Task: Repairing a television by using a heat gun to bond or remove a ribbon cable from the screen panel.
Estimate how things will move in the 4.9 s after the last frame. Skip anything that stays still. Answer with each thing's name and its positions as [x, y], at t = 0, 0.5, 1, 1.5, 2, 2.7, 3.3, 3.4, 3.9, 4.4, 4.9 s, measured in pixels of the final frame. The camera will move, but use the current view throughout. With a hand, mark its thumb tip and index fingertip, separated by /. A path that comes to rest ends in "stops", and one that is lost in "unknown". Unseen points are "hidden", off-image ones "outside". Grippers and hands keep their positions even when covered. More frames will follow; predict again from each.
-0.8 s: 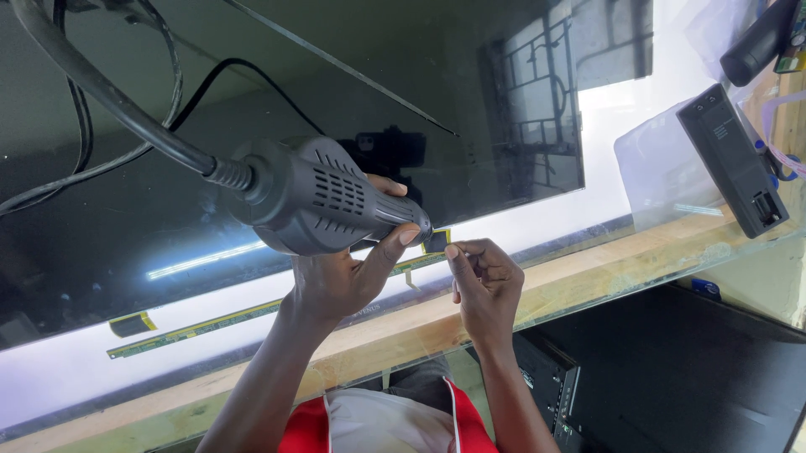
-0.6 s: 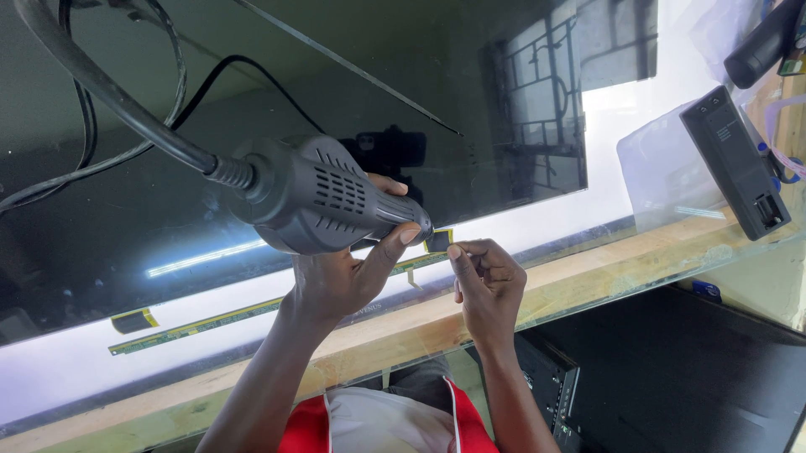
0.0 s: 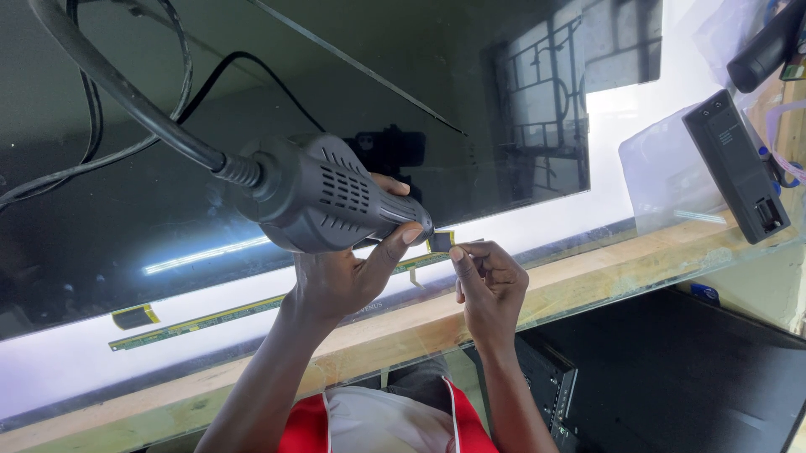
black heat gun: [338, 199] [334, 200] [333, 202] [304, 210] outside outside outside outside outside outside outside
black and yellow ribbon cable tab: [441, 242] [441, 242] [440, 242] [463, 244] [468, 274] stops
black and yellow ribbon cable tab: [133, 316] [133, 316] [133, 316] [133, 316] [133, 316] [133, 316] [149, 313] [150, 317] [151, 314] [160, 313] [159, 314]
left hand: [415, 227]/[407, 223] [410, 229]/[402, 222] [408, 232]/[398, 223] [386, 237]/[379, 218] outside outside outside outside outside outside outside
right hand: [453, 252]/[449, 255] [455, 254]/[451, 258] [455, 255]/[452, 256] [486, 254]/[478, 259] [510, 271]/[518, 279] [198, 361]/[205, 312] [173, 328]/[184, 314] [173, 321]/[181, 315] [172, 321]/[171, 328] [181, 316]/[179, 324] [180, 317]/[177, 326]

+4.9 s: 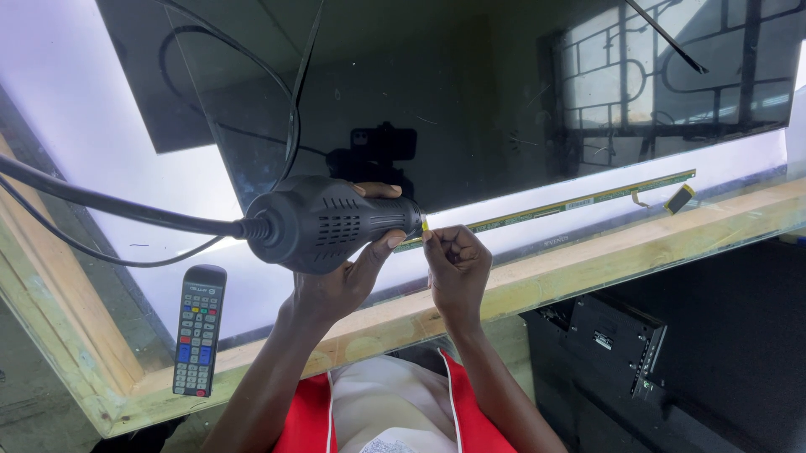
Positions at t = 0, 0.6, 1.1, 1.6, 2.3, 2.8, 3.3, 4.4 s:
black heat gun: [341, 223] [341, 221] [339, 220] [336, 220] [327, 220] [324, 221] [320, 222] [306, 223]
left hand: [398, 230]/[367, 192] [397, 230]/[366, 189] [395, 230]/[364, 189] [393, 230]/[366, 188] [385, 231]/[357, 190] [384, 230]/[352, 191] [382, 232]/[350, 192] [367, 234]/[334, 191]

